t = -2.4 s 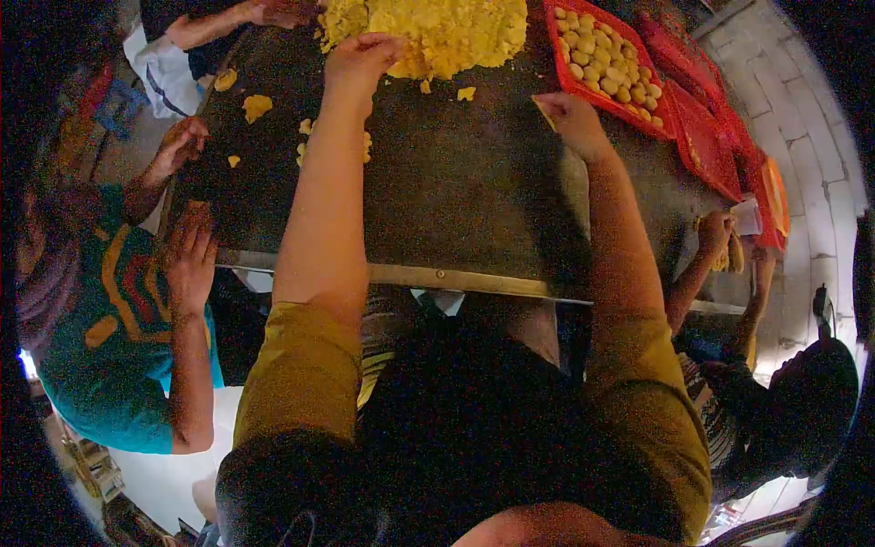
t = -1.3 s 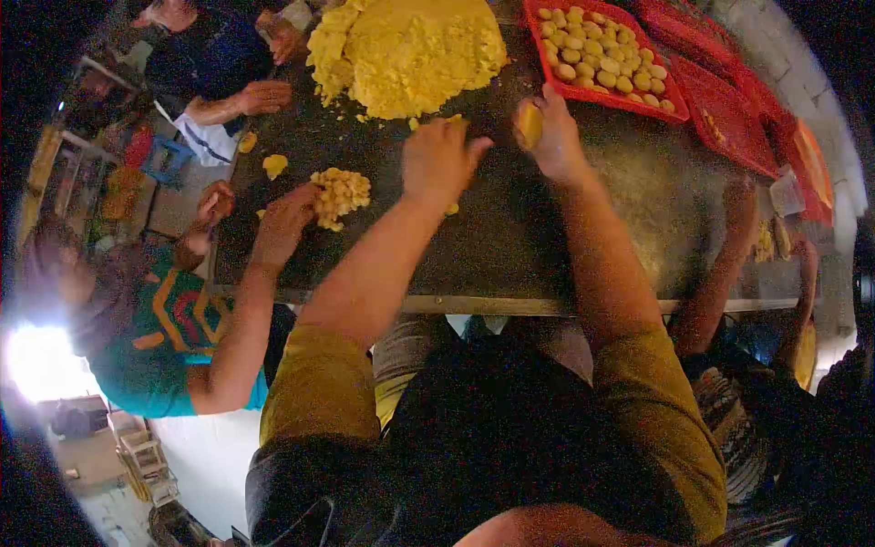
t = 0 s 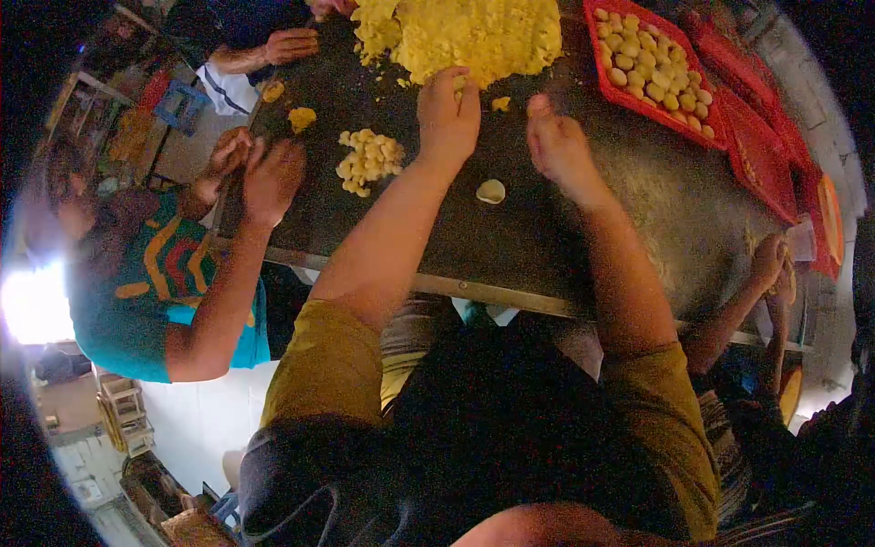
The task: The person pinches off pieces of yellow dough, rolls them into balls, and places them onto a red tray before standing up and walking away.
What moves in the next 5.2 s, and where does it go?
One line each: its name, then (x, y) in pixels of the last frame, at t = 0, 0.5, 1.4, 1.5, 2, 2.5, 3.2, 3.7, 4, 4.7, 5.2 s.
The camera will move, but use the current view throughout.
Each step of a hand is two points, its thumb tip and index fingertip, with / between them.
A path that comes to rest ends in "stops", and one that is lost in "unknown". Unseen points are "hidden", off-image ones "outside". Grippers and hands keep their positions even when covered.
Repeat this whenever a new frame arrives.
pale dough piece with yellow filling: (491, 191) (506, 172) (508, 121) (510, 124) (509, 133) (505, 130) (512, 127) (515, 126) (520, 120) (510, 125) (524, 116)
left hand: (471, 88)/(463, 73) (502, 105)/(497, 102) (502, 134)/(503, 125) (497, 134)/(500, 125) (508, 142)/(517, 120) (515, 145)/(516, 119) (520, 137)/(517, 118) (524, 141)/(530, 123) (520, 144)/(523, 117) (516, 136)/(513, 123) (519, 143)/(520, 133)
right hand: (515, 115)/(536, 149) (487, 190)/(490, 179) (511, 137)/(512, 126) (515, 132)/(516, 124) (513, 141)/(511, 126) (518, 138)/(513, 126) (516, 132)/(514, 110) (512, 138)/(511, 131) (519, 133)/(518, 119) (517, 132)/(519, 120) (523, 137)/(523, 126)

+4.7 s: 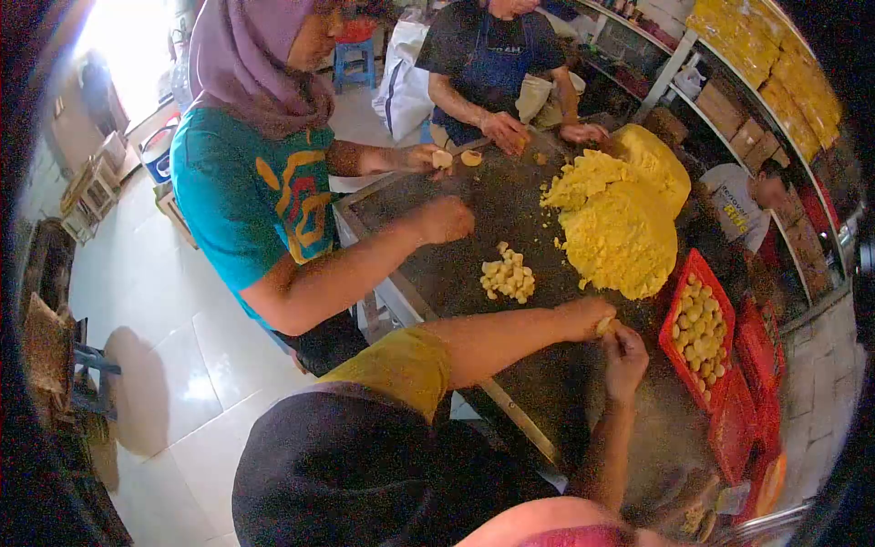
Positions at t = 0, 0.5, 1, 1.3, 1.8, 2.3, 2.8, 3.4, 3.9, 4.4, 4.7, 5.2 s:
left hand: (600, 334)/(604, 324) (599, 340)/(603, 334) (600, 339)/(606, 328) (597, 341)/(609, 325) (601, 340)/(607, 329) (605, 332)/(608, 329) (600, 335)/(606, 327) (602, 341)/(609, 336) (604, 342)/(607, 336) (611, 332)/(608, 329) (624, 324)/(617, 328) (626, 302)/(624, 316)
right hand: (610, 335)/(616, 327) (606, 338)/(610, 331) (610, 335)/(619, 326) (607, 336)/(616, 324) (604, 337)/(612, 327) (612, 339)/(619, 329) (610, 336)/(614, 331) (607, 338)/(613, 333) (615, 335)/(622, 327) (609, 328)/(611, 320) (639, 329)/(634, 323) (611, 332)/(611, 323)

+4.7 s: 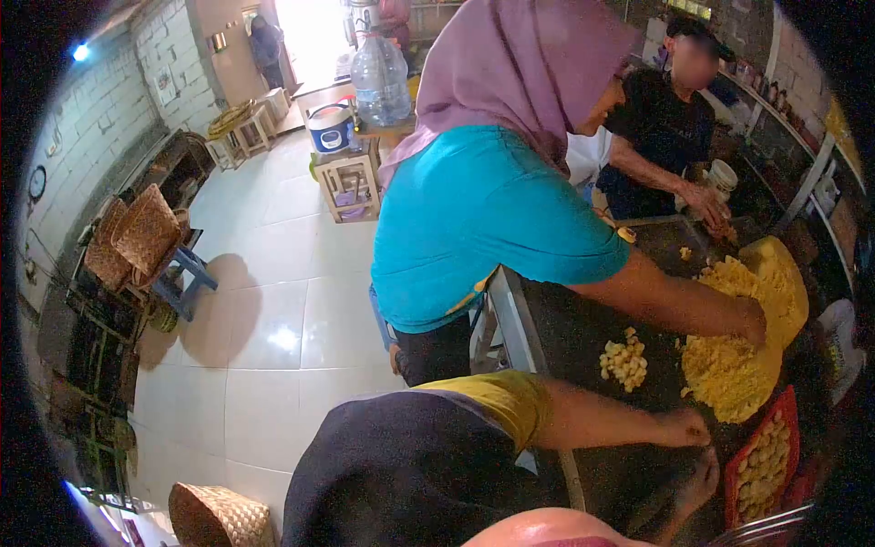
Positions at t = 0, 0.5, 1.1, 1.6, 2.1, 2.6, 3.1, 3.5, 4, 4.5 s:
left hand: (703, 442)/(696, 444) (714, 421)/(707, 434) (715, 415)/(709, 425) (704, 442)/(694, 449) (664, 494)/(689, 480) (701, 457)/(716, 435) (703, 451)/(714, 434) (704, 450)/(713, 435) (703, 449)/(713, 434) (704, 443)/(711, 427)
right hand: (714, 451)/(712, 444) (690, 446)/(693, 437) (693, 444)/(695, 434) (707, 458)/(714, 446) (711, 487)/(733, 483) (704, 488)/(705, 488) (704, 498)/(699, 497) (713, 496)/(704, 494) (729, 496)/(711, 494) (680, 484)/(691, 471)

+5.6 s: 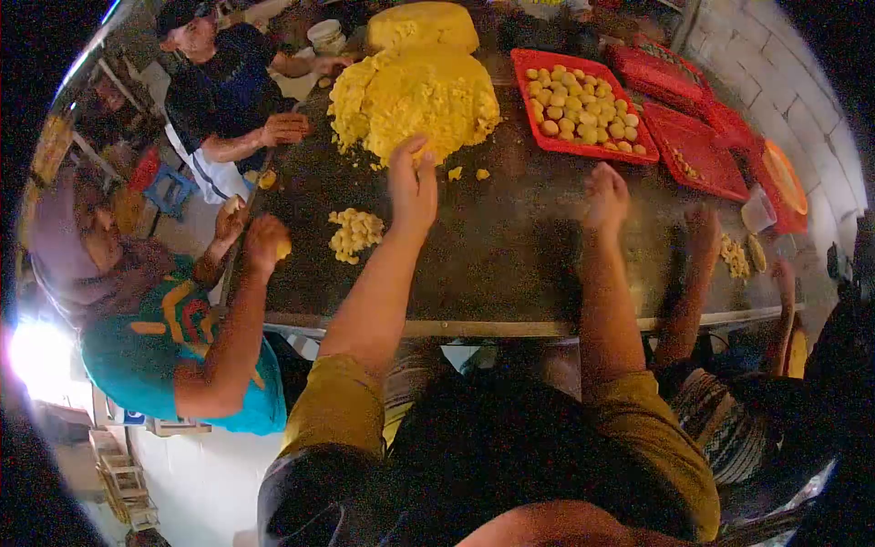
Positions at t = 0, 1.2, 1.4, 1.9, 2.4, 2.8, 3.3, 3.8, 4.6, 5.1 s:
left hand: (431, 154)/(424, 139) (367, 273)/(364, 261) (370, 282)/(367, 264) (230, 418)/(214, 407) outside unknown
right hand: (592, 163)/(589, 160) (521, 194)/(523, 193) (512, 189)/(514, 185) (386, 297)/(374, 293) (182, 435)/(172, 436) (182, 504)/(186, 500) outside outside unknown

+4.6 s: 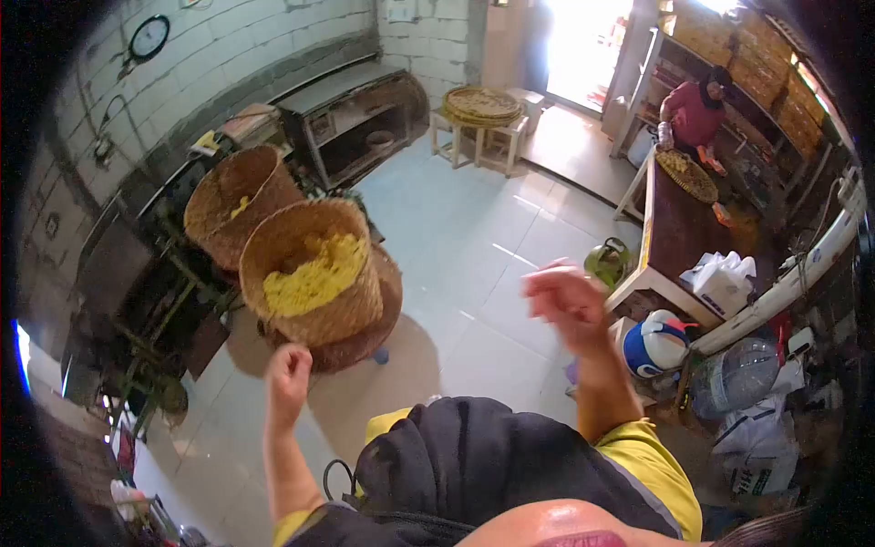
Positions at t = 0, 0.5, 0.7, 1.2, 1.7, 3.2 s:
left hand: (307, 365)/(308, 366) (465, 76)/(465, 39) (529, 25)/outside (517, 27)/(507, 8) (489, 10)/outside (517, 126)/(510, 128)
right hand: (541, 302)/(534, 287) (701, 148)/(709, 133) (698, 121)/(710, 110) (628, 64)/(633, 55) (587, 21)/(586, 18) (584, 100)/(581, 103)

